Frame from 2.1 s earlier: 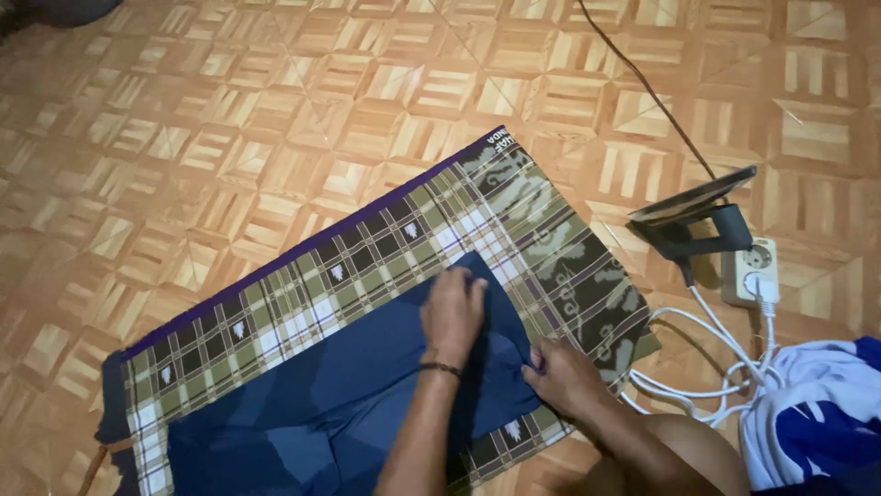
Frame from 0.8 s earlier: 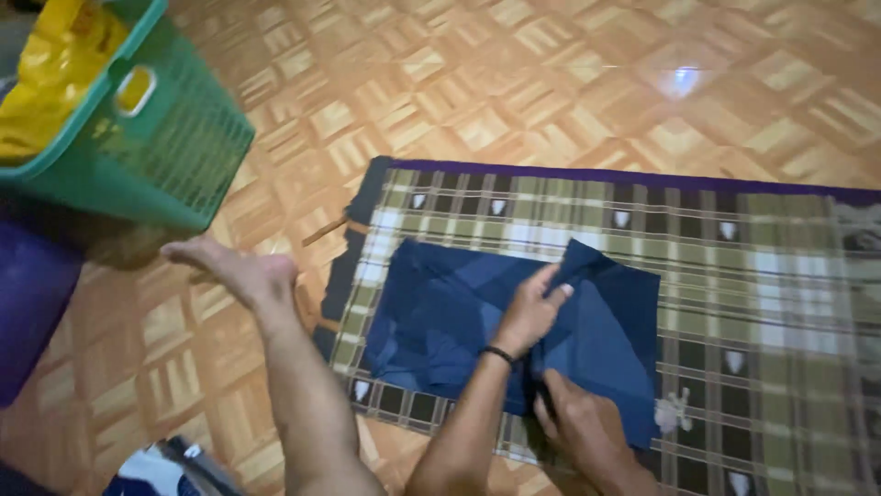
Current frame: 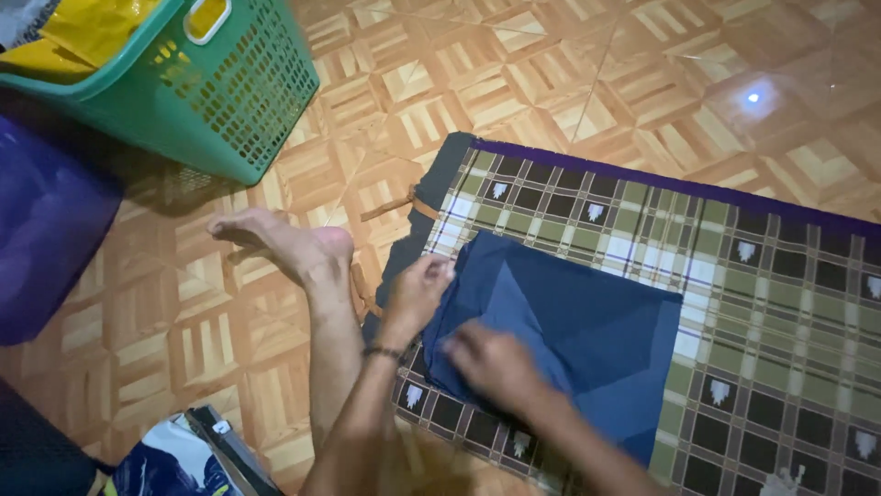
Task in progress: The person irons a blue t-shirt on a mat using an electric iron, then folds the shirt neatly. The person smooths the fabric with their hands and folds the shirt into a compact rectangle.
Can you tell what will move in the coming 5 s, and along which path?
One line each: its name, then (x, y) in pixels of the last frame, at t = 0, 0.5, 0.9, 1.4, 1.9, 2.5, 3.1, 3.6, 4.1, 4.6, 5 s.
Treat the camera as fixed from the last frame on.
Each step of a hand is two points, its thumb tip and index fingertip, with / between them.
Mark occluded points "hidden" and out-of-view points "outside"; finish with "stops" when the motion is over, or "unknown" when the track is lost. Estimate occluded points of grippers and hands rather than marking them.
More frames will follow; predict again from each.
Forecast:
blue t-shirt: (557, 344) (555, 343) (547, 342) (542, 303) (572, 238) (568, 327) (572, 332) (571, 330) (247, 494) outside outside
left hand: (338, 185)/(309, 201) (450, 357)/(432, 365) (440, 355)/(416, 346) (444, 307)/(425, 291) (460, 305)/(474, 294) (489, 400)/(481, 403) (491, 413)/(483, 404) (541, 373)/(528, 355) outside outside outside
right hand: (447, 348)/(452, 342) (486, 235)/(491, 218) (478, 231)/(484, 224) (538, 195)/(538, 172) (749, 268)/(732, 227) (657, 389)/(672, 397) (677, 389)/(682, 383) (631, 345)/(654, 343) (303, 392)/(310, 369) outside outside

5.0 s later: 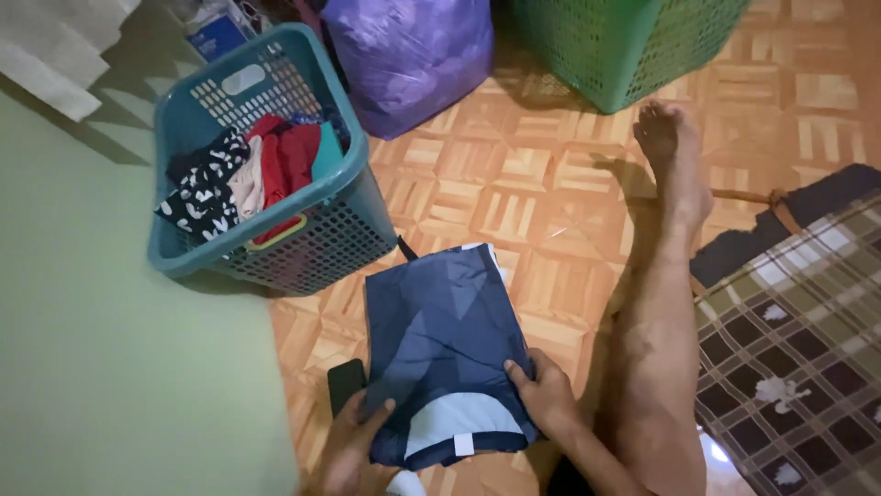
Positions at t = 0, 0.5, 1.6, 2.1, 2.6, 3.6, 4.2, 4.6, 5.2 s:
blue t-shirt: (445, 353) (452, 355) (472, 369) (452, 372) (456, 377) (458, 366) (466, 368) stops
black smartphone: (347, 389) (347, 389) (347, 389) (347, 389) (347, 389) (339, 403) (329, 423) stops
left hand: (390, 398)/(387, 389) (401, 375)/(392, 370) (473, 263)/(462, 263) (400, 300)/(395, 301) (385, 311)/(377, 304) (358, 404)/(327, 389) (397, 380)/(386, 360) (471, 305)/(457, 278) (403, 287)/(400, 294)
right hand: (509, 362)/(512, 364) (515, 368)/(520, 371) (537, 365)/(544, 373) (480, 342)/(495, 310) (428, 317)/(448, 277) (425, 389)/(436, 340) (447, 396)/(452, 346) (447, 400)/(457, 350) (449, 402)/(461, 346)

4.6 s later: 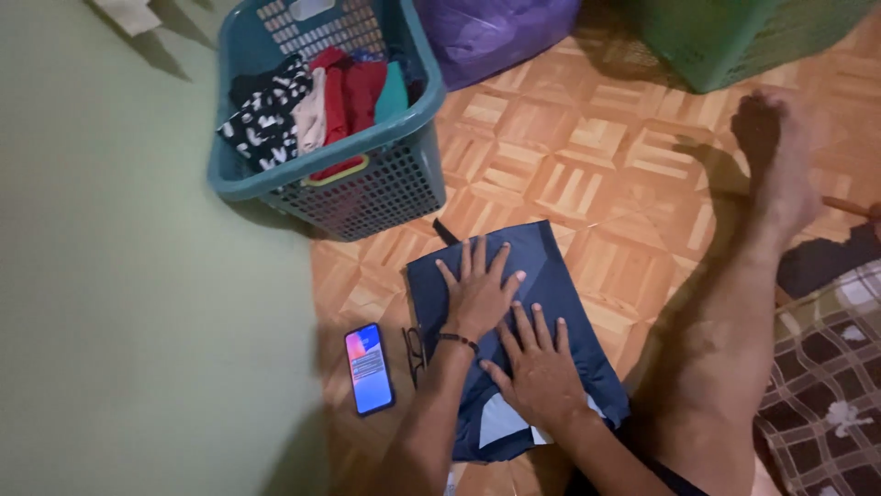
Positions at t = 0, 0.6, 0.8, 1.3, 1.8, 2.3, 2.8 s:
black-framed eyeglasses: (414, 357) (414, 357) (414, 357) (414, 357) (408, 353) (381, 363) (388, 381)
left hand: (520, 275)/(507, 245) (451, 246)/(445, 253) (436, 256)/(424, 259) (435, 266)/(440, 255) (410, 374)/(418, 377) (403, 381)/(385, 365) (478, 394)/(461, 355)
right hand: (483, 365)/(497, 317) (485, 367)/(505, 314) (486, 368)/(507, 314) (551, 350)/(570, 308) (574, 374)/(594, 338) (577, 378)/(595, 345) (576, 371)/(583, 340)

